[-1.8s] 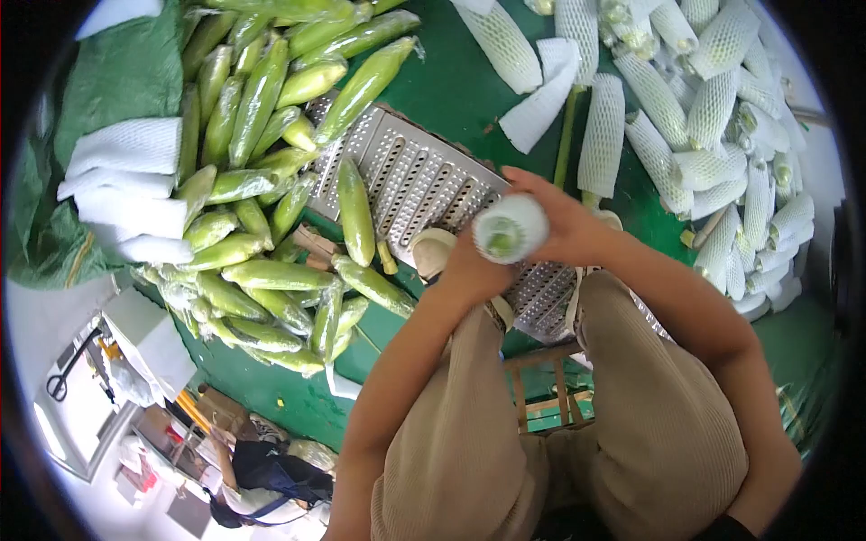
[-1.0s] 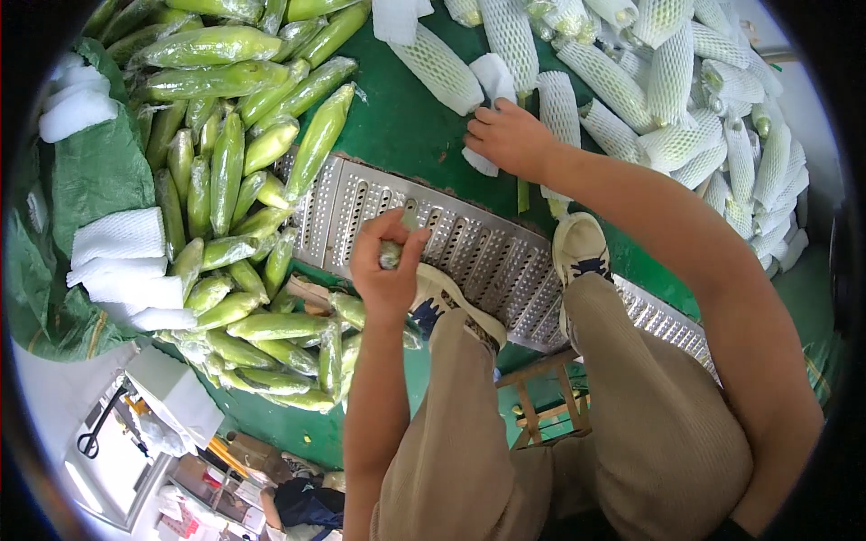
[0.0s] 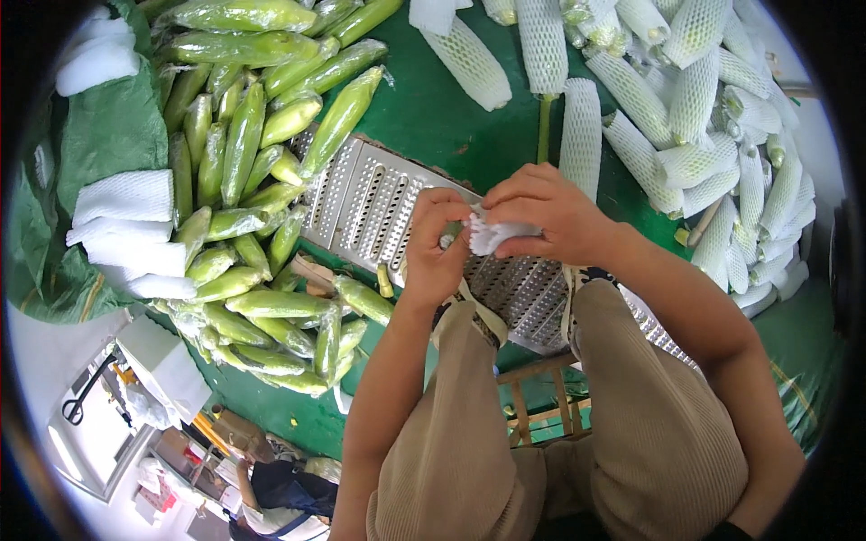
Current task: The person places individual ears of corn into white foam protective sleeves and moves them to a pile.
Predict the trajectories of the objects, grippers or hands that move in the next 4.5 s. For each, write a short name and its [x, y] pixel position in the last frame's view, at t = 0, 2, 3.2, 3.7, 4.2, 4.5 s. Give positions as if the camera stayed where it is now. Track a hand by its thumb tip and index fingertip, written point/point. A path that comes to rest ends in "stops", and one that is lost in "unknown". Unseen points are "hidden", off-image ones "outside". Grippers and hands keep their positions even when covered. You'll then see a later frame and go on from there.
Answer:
white foam net sleeve: [498, 235] [463, 239] hidden hidden hidden hidden
plastic-wrapped ear of corn: [365, 300] [365, 300] [430, 245] [481, 213] [493, 211] [498, 216]
white foam net sleeve: [432, 15] [432, 15] [432, 15] [448, 0] [587, 277] [574, 286]
left hand: [469, 228]/[469, 216] [445, 227]/[431, 230] [418, 290]/[390, 267] [513, 239]/[506, 230] [529, 214]/[521, 177] [523, 219]/[528, 189]
right hand: [506, 254]/[485, 214] [481, 223]/[464, 201] [457, 20]/[493, 10] [449, 17]/[455, 29] [528, 201]/[525, 166] [538, 189]/[551, 160]

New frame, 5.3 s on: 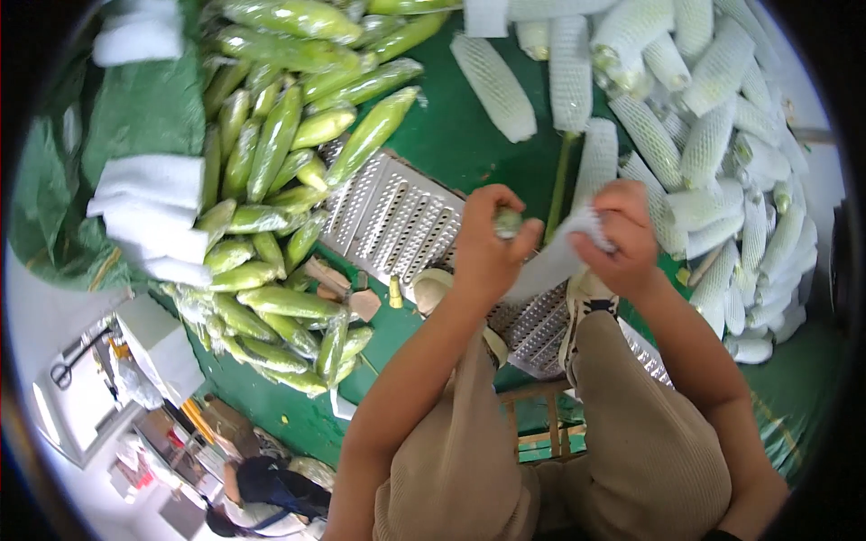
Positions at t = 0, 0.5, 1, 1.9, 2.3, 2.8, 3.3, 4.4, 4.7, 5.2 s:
plastic-wrapped ear of corn: [507, 223] [513, 214] [513, 214] [525, 228] [509, 223] [514, 229] [517, 244] hidden hidden hidden
white foam net sleeve: [558, 257] [550, 315] [652, 316] [539, 201] [546, 226] [524, 234] [506, 231] hidden hidden hidden
plastic-wrapped ear of corn: [372, 134] [372, 134] [372, 134] [372, 134] [372, 134] [372, 134] [372, 134] [455, 186] [473, 189] [501, 208]
white foam net sleeve: [486, 16] [486, 16] [486, 16] [486, 16] [486, 16] [486, 16] hidden [506, 7] [591, 258] [507, 263]
left hand: [523, 222]/[513, 203] [552, 233]/[560, 214] [551, 251]/[560, 229] [480, 225]/[488, 228] [470, 216]/[461, 192] [469, 205]/[481, 198] [462, 213]/[459, 207] [437, 221]/[428, 212] [500, 182]/[482, 166] [530, 201]/[525, 188]
right hand: [572, 236]/[603, 235] [628, 242]/[638, 223] [604, 217]/[604, 226] [540, 188]/[528, 184] [532, 175]/[525, 171] [525, 169]/[507, 177] [511, 206]/[512, 186] [494, 29]/[500, 25] [607, 197]/[602, 191] [547, 193]/[541, 179]

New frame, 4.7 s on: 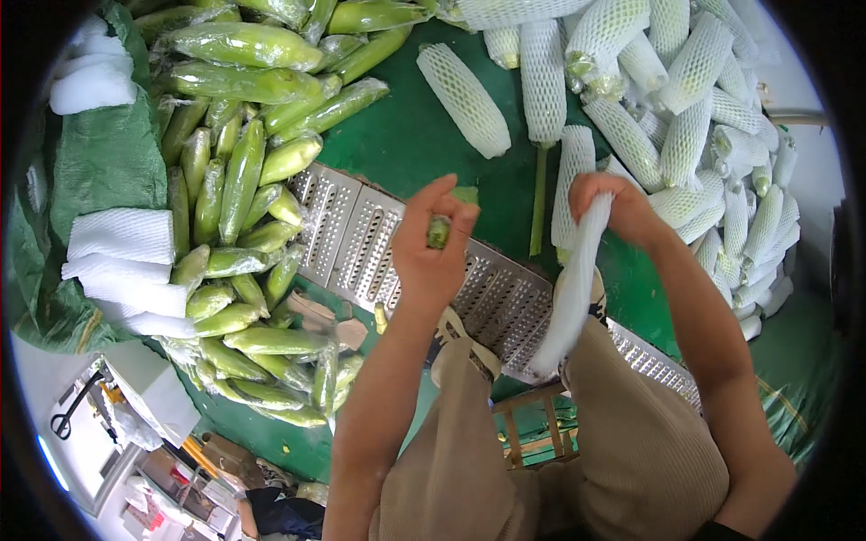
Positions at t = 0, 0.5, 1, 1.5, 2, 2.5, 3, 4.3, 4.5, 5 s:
plastic-wrapped ear of corn: [447, 223] [478, 240] [475, 248] [481, 224] [490, 221] [518, 216] [687, 179] hidden hidden hidden
white foam net sleeve: [575, 284] [491, 307] [502, 308] [586, 291] [530, 203] [504, 215] [687, 178] hidden hidden hidden
plastic-wrapped ear of corn: [241, 181] [241, 181] [241, 181] [241, 181] [241, 181] [241, 181] [241, 181] [447, 278] [473, 292] [444, 302]
left hand: [474, 211]/[454, 196] [506, 227]/[499, 213] [504, 238]/[500, 224] [524, 248]/[530, 222] [438, 225]/[457, 208] [460, 224]/[459, 223] [356, 191]/[335, 159] [469, 262]/[469, 257] [511, 297]/[504, 286] [472, 287]/[473, 275]
right hand: [583, 208]/[578, 204] [523, 219]/[516, 204] [510, 239]/[528, 208] [550, 198]/[525, 163] [504, 182]/[495, 177] [492, 207]/[489, 190] [694, 209]/[681, 190] outside outside outside

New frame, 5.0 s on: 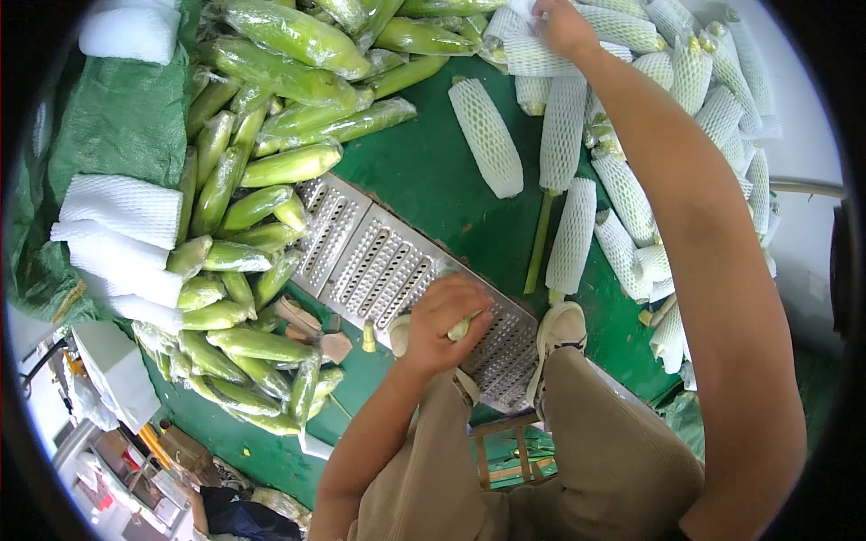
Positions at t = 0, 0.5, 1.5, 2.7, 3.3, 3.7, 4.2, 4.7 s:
plastic-wrapped ear of corn: [459, 326] [448, 302] [466, 294] [468, 274] [551, 286] hidden hidden hidden
white foam net sleeve: [528, 11] [547, 275] [509, 306] [464, 272] [549, 285] hidden hidden hidden
left hand: [484, 315]/[489, 304] [478, 288]/[471, 259] [494, 298]/[480, 275] [425, 290]/[432, 275] [481, 354]/[489, 331] [324, 392]/[324, 376] outside [359, 509]/[351, 509]
right hand: [544, 27]/[543, 7] [613, 265]/[603, 267] [527, 317]/[550, 316] [478, 258]/[474, 241] [552, 313]/[556, 292] [740, 304]/[738, 293] unknown

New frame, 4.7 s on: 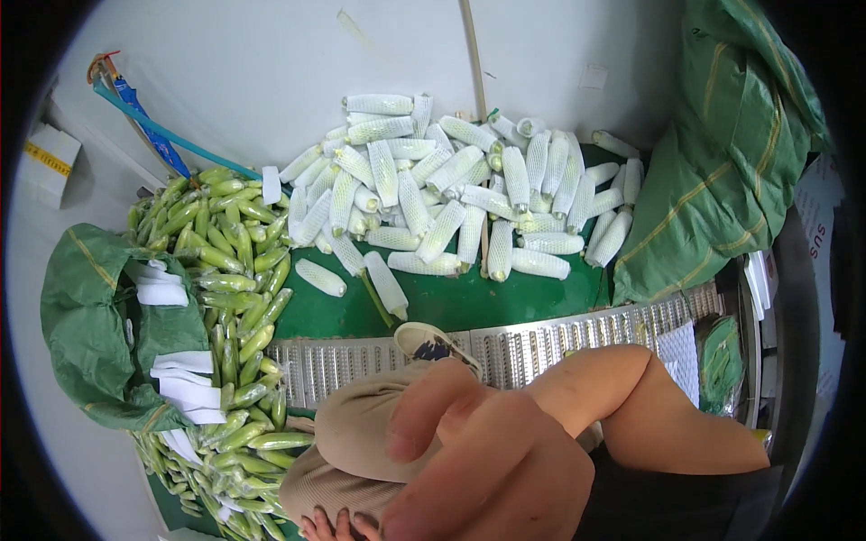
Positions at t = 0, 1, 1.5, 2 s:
left hand: [357, 514]/[344, 509] [338, 529]/[323, 524] [340, 523]/[330, 517] [373, 489]/[364, 483]
right hand: outside [462, 345]/[467, 343] [482, 333]/[484, 332] [496, 320]/[496, 322]

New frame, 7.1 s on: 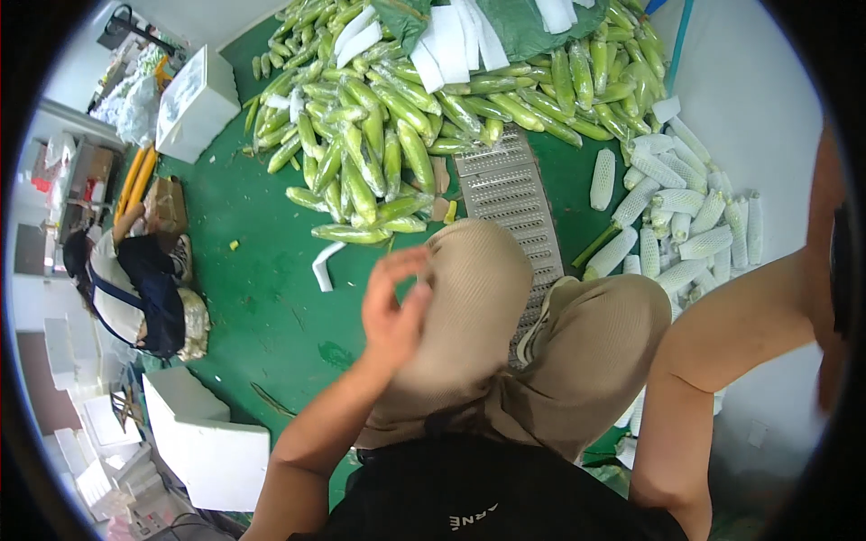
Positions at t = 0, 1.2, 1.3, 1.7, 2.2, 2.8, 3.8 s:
plastic-wrapped ear of corn: [402, 208] [400, 200] [430, 200] [470, 223] [467, 205] [474, 202] [481, 242]
stack of white foam sleeves: [457, 41] [448, 41] [442, 46] [479, 96] [522, 175] [522, 175] hidden
white foam net sleeve: hidden hidden hidden [512, 121] [513, 220] [496, 228] [492, 241]
white foam net sleeve: hidden hidden hidden [401, 128] [395, 177] stops
white foam net sleeve: hidden hidden hidden [448, 109] [459, 155] stops
left hand: [425, 287]/[424, 266] [401, 215]/[394, 198] [438, 220]/[433, 204] [483, 232]/[481, 227] [484, 208]/[480, 184] [486, 212]/[483, 199] [455, 237]/[453, 239]

